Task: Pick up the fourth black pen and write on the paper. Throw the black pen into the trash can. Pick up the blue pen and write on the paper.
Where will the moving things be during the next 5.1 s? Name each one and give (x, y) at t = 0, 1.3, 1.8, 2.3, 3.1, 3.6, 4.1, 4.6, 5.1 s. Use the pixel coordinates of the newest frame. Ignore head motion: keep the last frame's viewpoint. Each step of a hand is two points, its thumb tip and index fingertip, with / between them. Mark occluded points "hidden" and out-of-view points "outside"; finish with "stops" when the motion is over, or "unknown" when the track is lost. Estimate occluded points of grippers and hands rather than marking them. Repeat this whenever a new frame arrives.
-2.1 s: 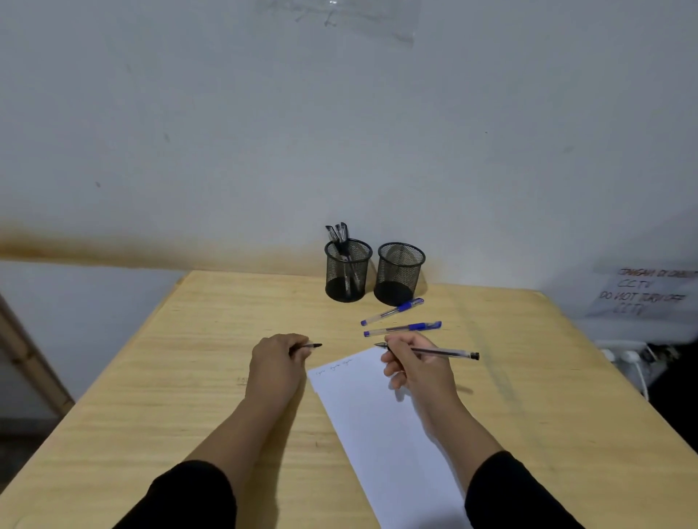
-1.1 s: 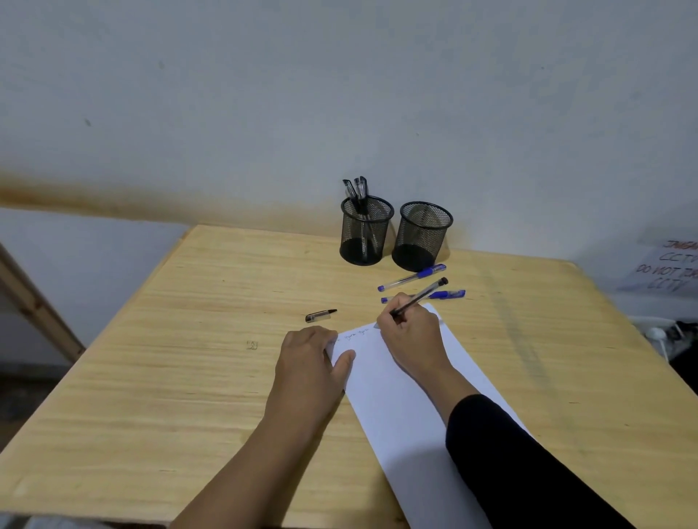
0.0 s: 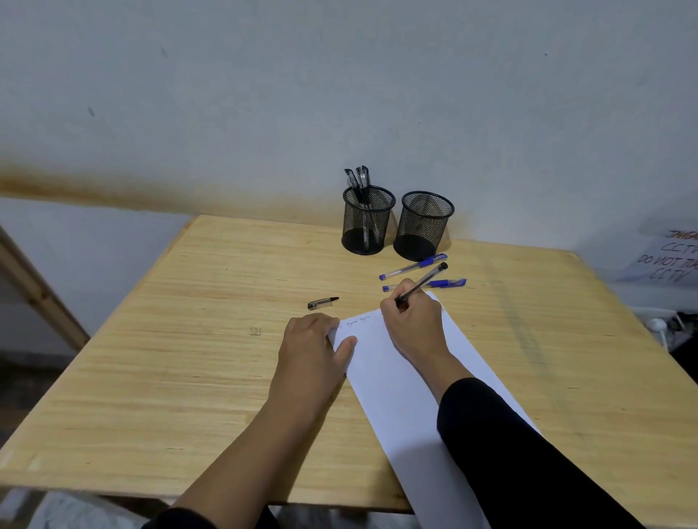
black pen: (417, 287) (425, 280) (425, 280) (362, 295) (430, 292) (675, 344) outside outside hidden
black pen cap: (323, 302) (360, 286) (360, 286) (314, 265) (415, 242) outside outside outside hidden
left hand: (349, 331)/(337, 311) (352, 285)/(363, 282) (350, 280)/(366, 280) (310, 263)/(326, 252) (403, 241)/(414, 222) (571, 300)/(537, 257) outside outside outside
right hand: (388, 296)/(387, 303) (396, 277)/(400, 282) (390, 276)/(397, 284) (378, 288)/(364, 293) (415, 272)/(417, 266) (670, 311)/(687, 325) outside outside outside

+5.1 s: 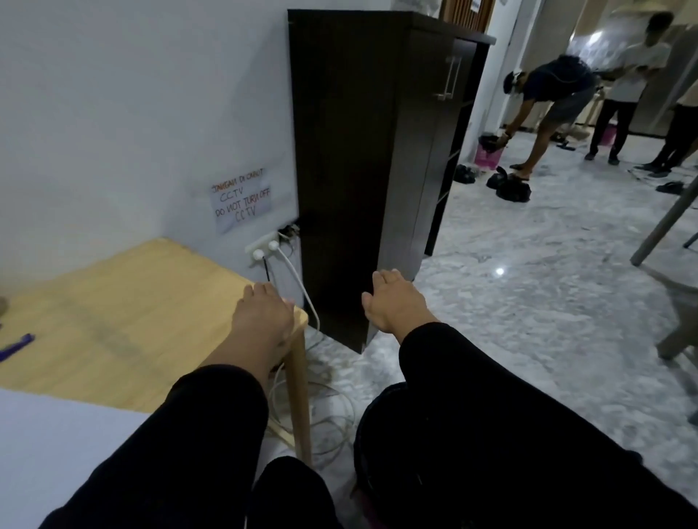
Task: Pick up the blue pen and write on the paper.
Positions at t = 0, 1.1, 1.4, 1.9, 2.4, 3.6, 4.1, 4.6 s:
blue pen: (5, 353) (5, 353) (7, 375) outside outside outside (6, 386) outside
blue pen cap: (21, 344) (21, 344) (1, 352) outside outside outside outside outside
left hand: (287, 296)/(264, 288) outside outside outside outside outside outside outside
right hand: (365, 289)/(378, 267) outside (3, 346)/outside outside outside outside outside outside

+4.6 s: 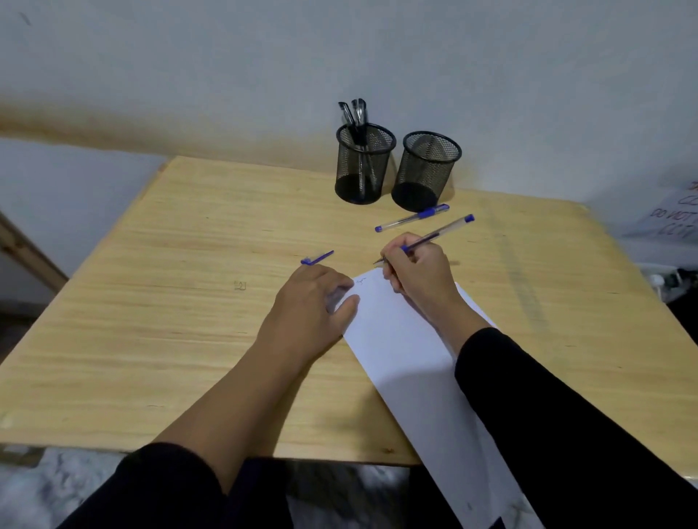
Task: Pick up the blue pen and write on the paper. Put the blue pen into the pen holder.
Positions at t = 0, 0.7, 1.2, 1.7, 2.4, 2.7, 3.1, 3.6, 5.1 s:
blue pen: (425, 239) (417, 246) (421, 244) (421, 244) (421, 243) (440, 243) (439, 239) (425, 225) (518, 69)
blue pen cap: (317, 259) (317, 259) (317, 259) (317, 259) (317, 259) (326, 255) (338, 252) (363, 235) (502, 27)
left hand: (353, 297)/(350, 284) (352, 294)/(351, 281) (352, 294)/(351, 282) (351, 293)/(349, 281) (352, 292)/(350, 279) (337, 274)/(333, 259) (328, 249)/(332, 247) (361, 235)/(367, 229) (445, 164)/(405, 140)
right hand: (389, 250)/(385, 259) (384, 262)/(384, 271) (385, 260)/(386, 269) (387, 257)/(386, 267) (386, 254)/(386, 264) (401, 252)/(401, 252) (408, 234)/(401, 236) (393, 226)/(396, 230) (490, 91)/(492, 87)

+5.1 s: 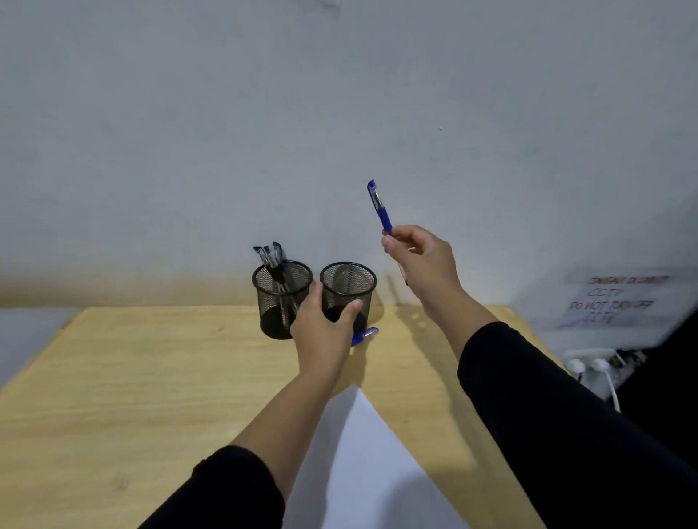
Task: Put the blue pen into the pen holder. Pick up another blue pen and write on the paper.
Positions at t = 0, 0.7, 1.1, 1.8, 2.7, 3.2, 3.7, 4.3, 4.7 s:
blue pen: (388, 231) (365, 277) (352, 290) stops
blue pen cap: (374, 193) (369, 248) (364, 260) stops
blue pen: (353, 341) (353, 341) (353, 341) (356, 326) (330, 365) (326, 348) (360, 388) (377, 415) (366, 388)
blue pen cap: (370, 332) (370, 332) (370, 332) (378, 305) (261, 350) (249, 355) (210, 412) (208, 425) (208, 425)
left hand: (357, 298)/(319, 276) (353, 293)/(325, 280) (344, 332)/(330, 316) (337, 348)/(343, 341) (274, 340)/(277, 338) (259, 338)/(270, 336) (204, 389)/(217, 375) (280, 432)/(278, 413) (298, 441)/(289, 413)
right hand: (381, 236)/(382, 233) (359, 271)/(363, 267) (382, 306)/(383, 296) (356, 325)/(351, 328) (313, 365)/(306, 370) (293, 345)/(292, 362) (333, 379)/(330, 398) (337, 411)/(333, 426) (322, 404)/(318, 405)

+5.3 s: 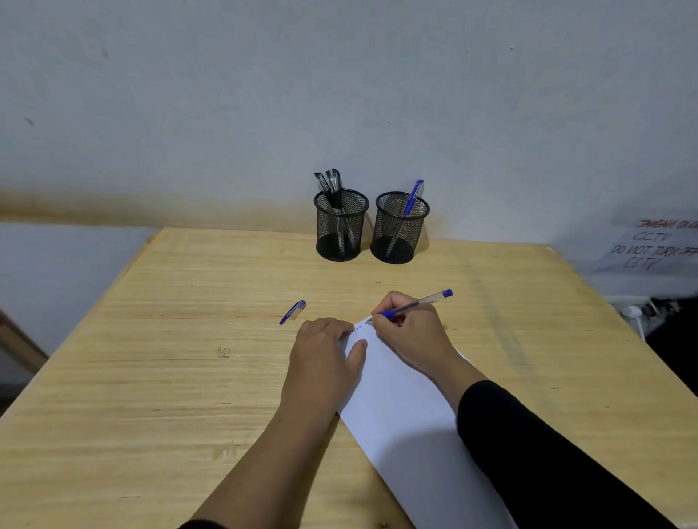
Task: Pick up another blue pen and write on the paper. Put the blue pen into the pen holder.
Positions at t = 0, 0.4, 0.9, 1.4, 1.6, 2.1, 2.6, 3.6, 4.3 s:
blue pen: (410, 307) (412, 305) (414, 303) (411, 301) (412, 301) (434, 297) (414, 283) (409, 277) (377, 293)
blue pen cap: (292, 312) (292, 312) (292, 312) (292, 312) (292, 312) hidden hidden (350, 276) (347, 242)
left hand: (362, 332)/(351, 315) (362, 334)/(351, 317) (362, 333)/(351, 315) (361, 332)/(351, 316) (360, 332)/(351, 316) (323, 306)/(316, 292) (295, 276)/(307, 267) (347, 262)/(347, 270) (339, 237)/(342, 223)
right hand: (376, 317)/(375, 322) (380, 316)/(380, 321) (380, 312)/(383, 317) (381, 310)/(385, 316) (381, 309)/(386, 316) (395, 301)/(395, 303) (389, 274)/(384, 280) (379, 273)/(388, 280) (375, 285)/(367, 277)

